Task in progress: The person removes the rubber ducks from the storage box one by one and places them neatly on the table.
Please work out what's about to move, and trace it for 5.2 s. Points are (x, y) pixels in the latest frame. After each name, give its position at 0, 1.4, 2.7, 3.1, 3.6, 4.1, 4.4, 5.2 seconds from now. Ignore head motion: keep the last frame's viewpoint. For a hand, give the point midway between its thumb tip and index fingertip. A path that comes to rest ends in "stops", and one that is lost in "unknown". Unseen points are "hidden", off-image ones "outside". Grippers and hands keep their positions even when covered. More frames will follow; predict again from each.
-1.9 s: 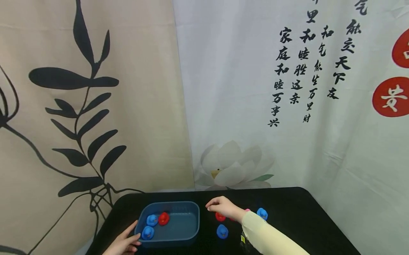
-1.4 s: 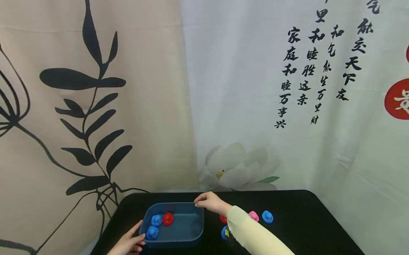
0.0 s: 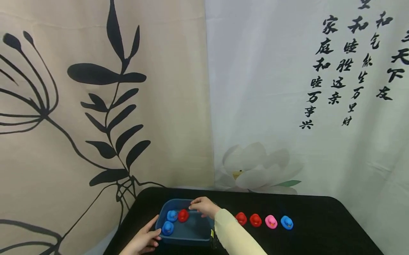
red rubber toy: (183, 216) (182, 216) (183, 215) (185, 215) (183, 215) (189, 213) (195, 212) (217, 210)
right hand: (186, 206) (179, 210) (179, 212) (180, 211) (179, 212) (185, 211) (191, 210) (213, 208)

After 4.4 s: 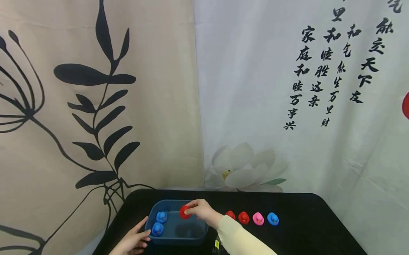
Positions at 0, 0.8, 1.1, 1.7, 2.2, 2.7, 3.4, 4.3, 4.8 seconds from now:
red rubber toy: (185, 212) (207, 209) (214, 209) (225, 207) (233, 208) (244, 214) (247, 217) (248, 226) (248, 230)
right hand: (181, 210) (203, 207) (210, 206) (221, 205) (228, 205) (239, 211) (243, 213) (244, 223) (243, 226)

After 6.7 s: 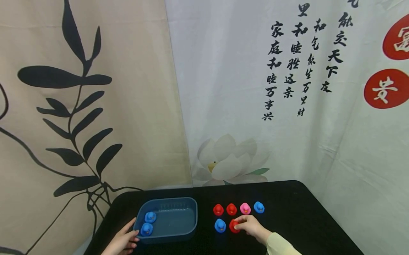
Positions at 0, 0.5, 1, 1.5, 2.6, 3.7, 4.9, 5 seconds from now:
right hand: (230, 224) (232, 222) (227, 210) (211, 206) (167, 212) (148, 215) (140, 227) (140, 228)

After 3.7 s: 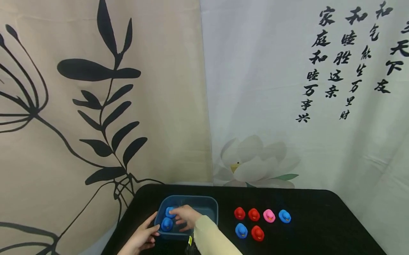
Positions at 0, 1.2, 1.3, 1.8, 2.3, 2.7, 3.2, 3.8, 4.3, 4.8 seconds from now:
blue rubber toy: (167, 225) (166, 226) (166, 226) (166, 227) (168, 226) (169, 221) (177, 217) (185, 218) (194, 217) (199, 218)
right hand: (169, 212) (161, 223) (161, 223) (161, 225) (163, 223) (166, 217) (172, 214) (181, 214) (191, 213) (197, 215)

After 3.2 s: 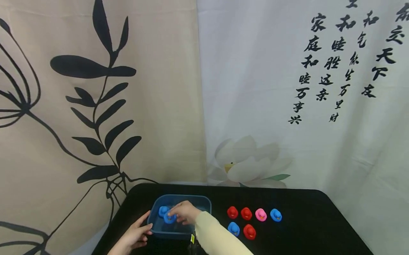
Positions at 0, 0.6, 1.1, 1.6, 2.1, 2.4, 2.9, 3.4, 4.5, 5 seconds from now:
blue rubber toy: (170, 217) (178, 217) (188, 216) (193, 218) (206, 213) (214, 216) (230, 215) (245, 217) (263, 226) (266, 229)
right hand: (166, 213) (174, 213) (185, 212) (190, 214) (204, 210) (212, 211) (228, 211) (243, 214) (260, 222) (262, 225)

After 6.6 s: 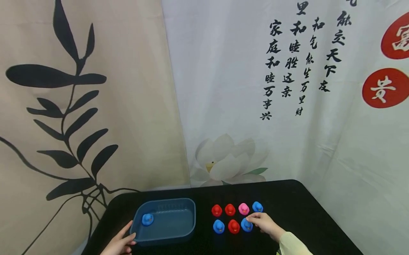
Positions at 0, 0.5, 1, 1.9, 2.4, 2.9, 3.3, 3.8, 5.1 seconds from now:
blue rubber toy: (148, 220) (148, 220) (148, 220) (148, 220) (148, 220) (148, 220) (146, 220) (145, 222) (154, 215)
right hand: (243, 218) (228, 203) (194, 201) (163, 199) (154, 207) (145, 214) (143, 218) (141, 220) (150, 213)

